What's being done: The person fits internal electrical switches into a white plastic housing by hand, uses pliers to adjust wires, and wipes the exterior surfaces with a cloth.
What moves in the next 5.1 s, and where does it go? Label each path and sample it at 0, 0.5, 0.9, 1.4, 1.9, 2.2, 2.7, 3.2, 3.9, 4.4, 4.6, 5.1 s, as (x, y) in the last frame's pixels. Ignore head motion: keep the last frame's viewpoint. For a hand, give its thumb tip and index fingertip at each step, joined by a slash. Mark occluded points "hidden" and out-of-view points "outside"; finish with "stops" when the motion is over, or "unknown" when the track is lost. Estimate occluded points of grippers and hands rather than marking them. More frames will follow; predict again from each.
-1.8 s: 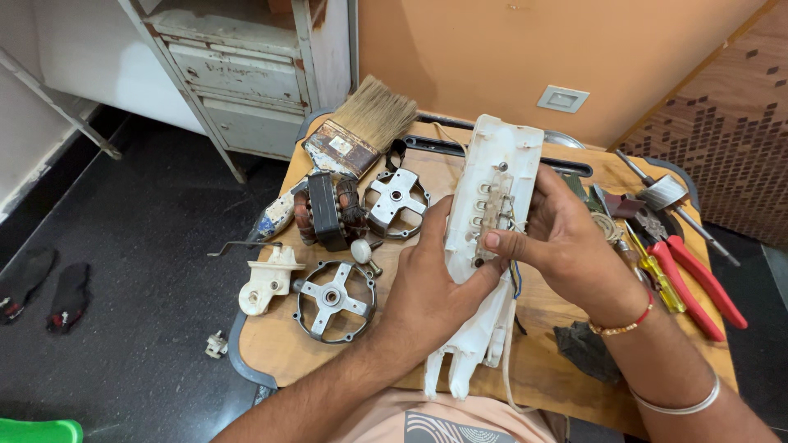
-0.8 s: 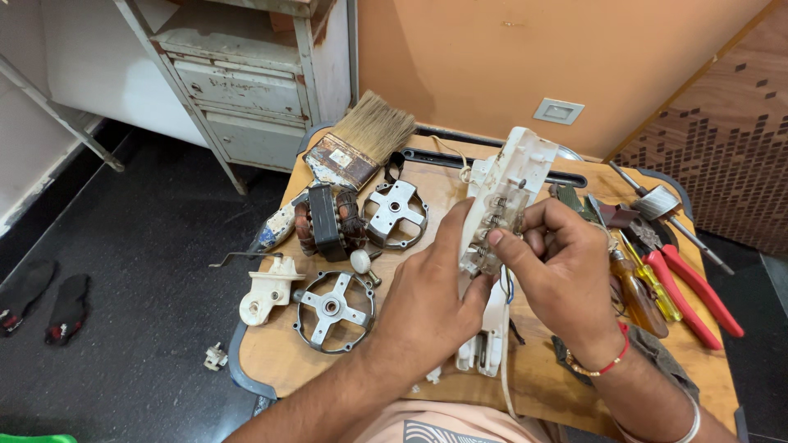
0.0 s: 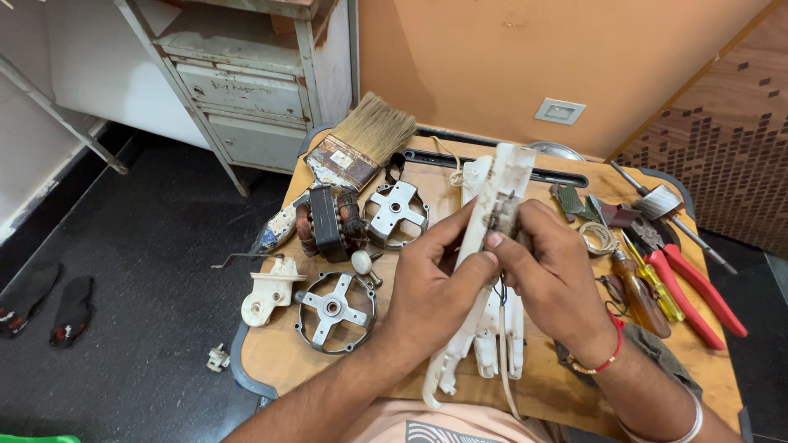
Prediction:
white plastic housing cover with button slots: (475, 271) (476, 269) (488, 272) (507, 280) (519, 279) (522, 281) (533, 273) (518, 275) (506, 275) (495, 283) (487, 284) (463, 284)
push-button switch assembly with wires: (504, 219) (515, 223) (490, 227) (512, 243) (532, 251) (536, 255) (544, 246) (534, 238) (518, 230) (537, 238) (539, 256) (572, 255)
left hand: (489, 256)/(489, 200) (499, 265)/(493, 203) (473, 207)/(492, 203) (506, 218)/(517, 211) (524, 229)/(524, 212) (524, 233)/(524, 219) (534, 222)/(538, 203) (522, 216)/(527, 204) (489, 197)/(506, 206) (462, 165)/(514, 188) (453, 168)/(499, 191) (424, 177)/(472, 196)
right hand: (496, 238)/(504, 245) (502, 227)/(497, 237) (527, 228)/(503, 201) (558, 236)/(543, 190) (552, 233)/(547, 189) (552, 231)/(543, 185) (561, 222)/(555, 180) (568, 214)/(545, 177) (560, 267)/(530, 194) (522, 268)/(541, 221) (528, 274)/(554, 236) (582, 261)/(615, 230)

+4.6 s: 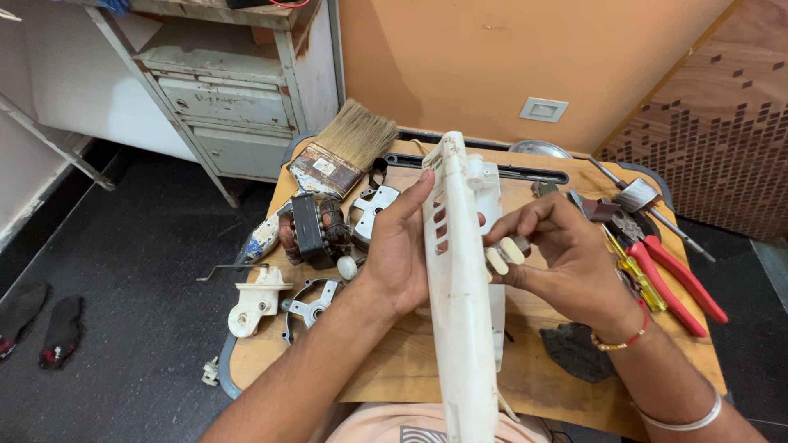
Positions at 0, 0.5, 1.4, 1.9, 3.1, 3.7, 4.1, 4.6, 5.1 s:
white plastic housing cover with button slots: (461, 283) (437, 284) (408, 284) (413, 285) (452, 267) (465, 268) (467, 270) (470, 272) (473, 279)
push-button switch assembly with wires: (510, 252) (541, 249) (557, 204) (532, 208) (483, 217) (473, 225) (471, 227) (475, 223) (481, 229)
left hand: (421, 170)/(469, 190) (394, 180)/(442, 197) (386, 181)/(434, 223) (399, 184)/(447, 216) (425, 179)/(463, 181) (433, 179)/(466, 176) (434, 185)/(468, 181) (439, 183)/(471, 182) (448, 185)/(481, 188)
right hand: (501, 271)/(523, 232) (551, 255)/(581, 223) (570, 190)/(552, 169) (543, 176)/(542, 170) (493, 200)/(501, 181) (483, 198)/(492, 184) (481, 194)/(488, 185) (500, 193)/(489, 190) (501, 172)/(495, 168)

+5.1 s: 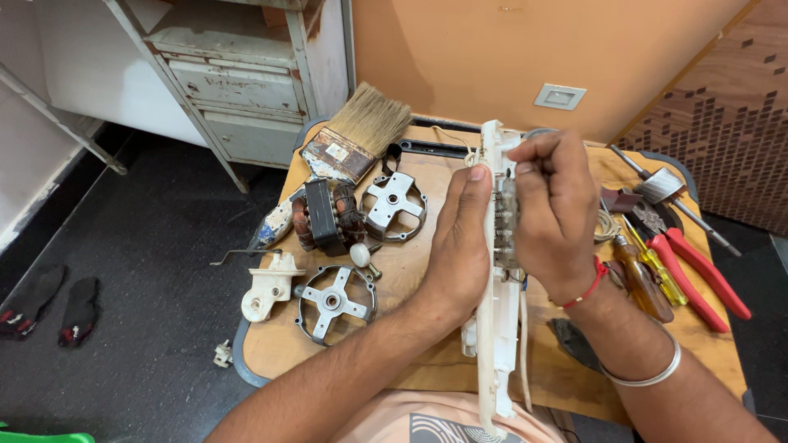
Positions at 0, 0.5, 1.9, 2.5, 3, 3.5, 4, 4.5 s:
white plastic housing cover with button slots: (495, 273) (495, 282) (486, 279) (489, 274) (481, 263) (492, 239) stops
push-button switch assembly with wires: (505, 221) (499, 225) (495, 219) (498, 224) (490, 223) (506, 201) stops
left hand: (473, 175)/(506, 179) (463, 176)/(502, 169) (457, 180)/(498, 181) (458, 171)/(503, 172) (449, 161)/(467, 189) (504, 244)/(477, 219) (494, 243)/(472, 217) (493, 245)/(469, 223)
right hand: (529, 163)/(522, 159) (519, 153)/(519, 149) (518, 171)/(516, 173) (520, 168)/(517, 167) (498, 233)/(486, 160) (507, 205)/(514, 138) (503, 222)/(508, 149) (498, 223)/(511, 159)

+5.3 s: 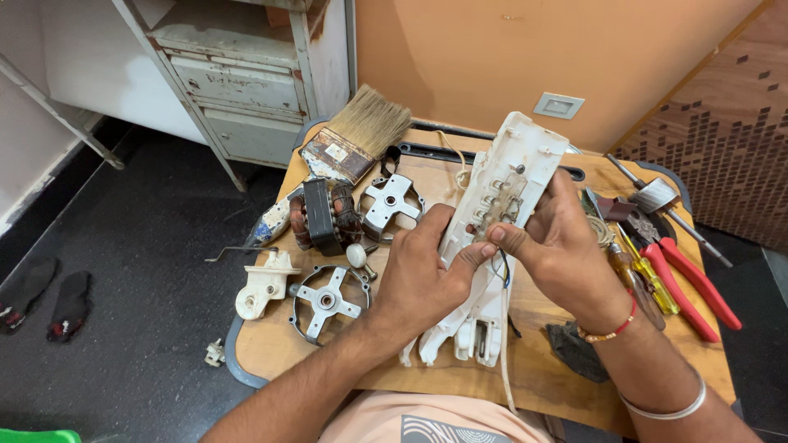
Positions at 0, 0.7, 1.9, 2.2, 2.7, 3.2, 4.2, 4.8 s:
white plastic housing cover with button slots: (485, 237) (487, 237) (487, 244) (487, 247) (486, 249) (497, 241) (464, 263) (470, 270)
push-button switch assembly with wires: (501, 209) (496, 203) (501, 202) (498, 201) (498, 204) (509, 198) (476, 209) (479, 216)
metal motor rotor with shaft: (655, 196) (655, 196) (655, 196) (655, 196) (655, 196) (655, 196) (655, 196) (649, 212)
left hand: (494, 244)/(472, 223) (479, 244)/(482, 230) (493, 258)/(484, 244) (493, 259)/(490, 246) (492, 261)/(482, 252) (499, 253)/(487, 239) (459, 215)/(500, 241) (469, 229)/(502, 250)
right hand: (490, 228)/(508, 169) (482, 227)/(521, 157) (501, 213)/(495, 178) (501, 210)/(495, 181) (501, 213)/(494, 177) (498, 239)/(500, 186) (670, 311)/(697, 266) (713, 297)/(707, 272)

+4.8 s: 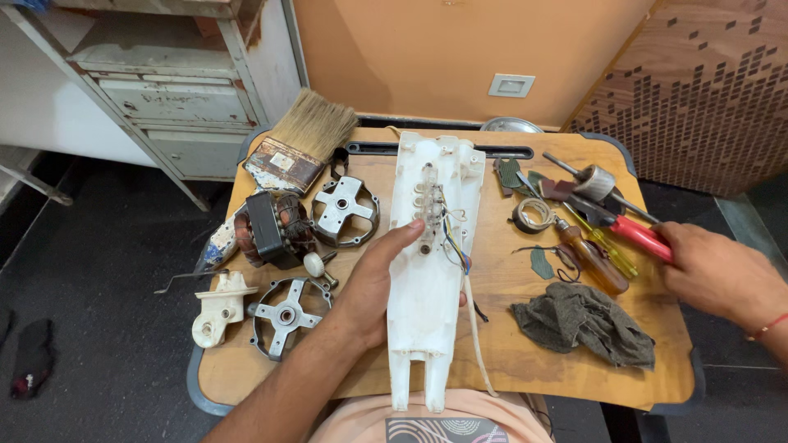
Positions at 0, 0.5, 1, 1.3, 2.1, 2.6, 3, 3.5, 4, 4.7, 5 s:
white plastic housing cover with button slots: (425, 265) (427, 264) (426, 263) (430, 262) (428, 256) (440, 262) (440, 261) (442, 273) (450, 266) (445, 268) (436, 264)
push-button switch assembly with wires: (427, 209) (430, 206) (428, 210) (431, 205) (434, 203) (443, 207) (443, 206) (445, 216) (452, 212) (448, 213) (436, 206)
red-handled pliers: (622, 225) (623, 231) (673, 239) (604, 248) (558, 262) (588, 230) (524, 238) (522, 252) (573, 229) (526, 241) (583, 204)
left hand: (418, 224)/(456, 241) (425, 230)/(454, 248) (404, 215)/(451, 231) (432, 246)/(443, 239) (431, 256)/(443, 234) (433, 275)/(450, 238) (430, 270)/(445, 245) (435, 275)/(446, 242) (442, 272)/(456, 248) (439, 272)/(453, 239) (442, 246)/(448, 240)
right hand: (669, 258)/(662, 234) (669, 263)/(660, 232) (681, 285)/(676, 251) (614, 299)/(611, 280) (617, 312)/(557, 248) (608, 271)/(617, 204) (565, 271)/(540, 209) (566, 285)/(536, 222) (571, 250)/(570, 207) (562, 265)/(535, 210) (598, 240)/(596, 179)

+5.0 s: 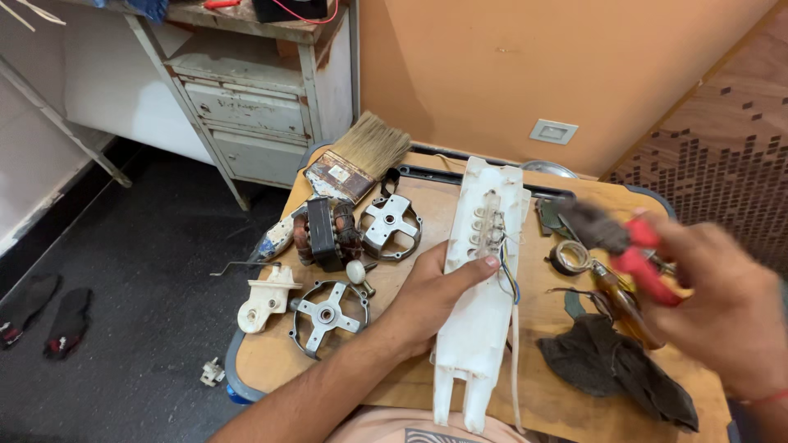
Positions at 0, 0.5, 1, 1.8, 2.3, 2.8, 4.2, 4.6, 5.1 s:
white plastic housing cover with button slots: (480, 283) (481, 288) (491, 287) (488, 287) (489, 292) (491, 299) (500, 281) (532, 287) (548, 273)
push-button switch assembly with wires: (488, 229) (493, 235) (506, 243) (506, 247) (507, 253) (506, 257) (526, 237) (538, 241) (552, 246)
red-handled pliers: (630, 249) (669, 205) (629, 204) (620, 203) stops
left hand: (489, 267)/(493, 263) (495, 272)/(497, 266) (505, 281)/(492, 237) (508, 298)/(466, 222) (501, 299)/(481, 230) (499, 305)/(479, 233) (491, 325)/(484, 208) (553, 350)/(523, 224) (569, 326)/(503, 207)
right hand: (642, 286)/(646, 226) (688, 244)/(694, 201) (645, 233)/(651, 195) (499, 281)/(508, 160) (501, 274)/(510, 167) (497, 281)/(507, 176) (517, 261)/(538, 160) (542, 246)/(543, 166) (597, 224)/(544, 198)

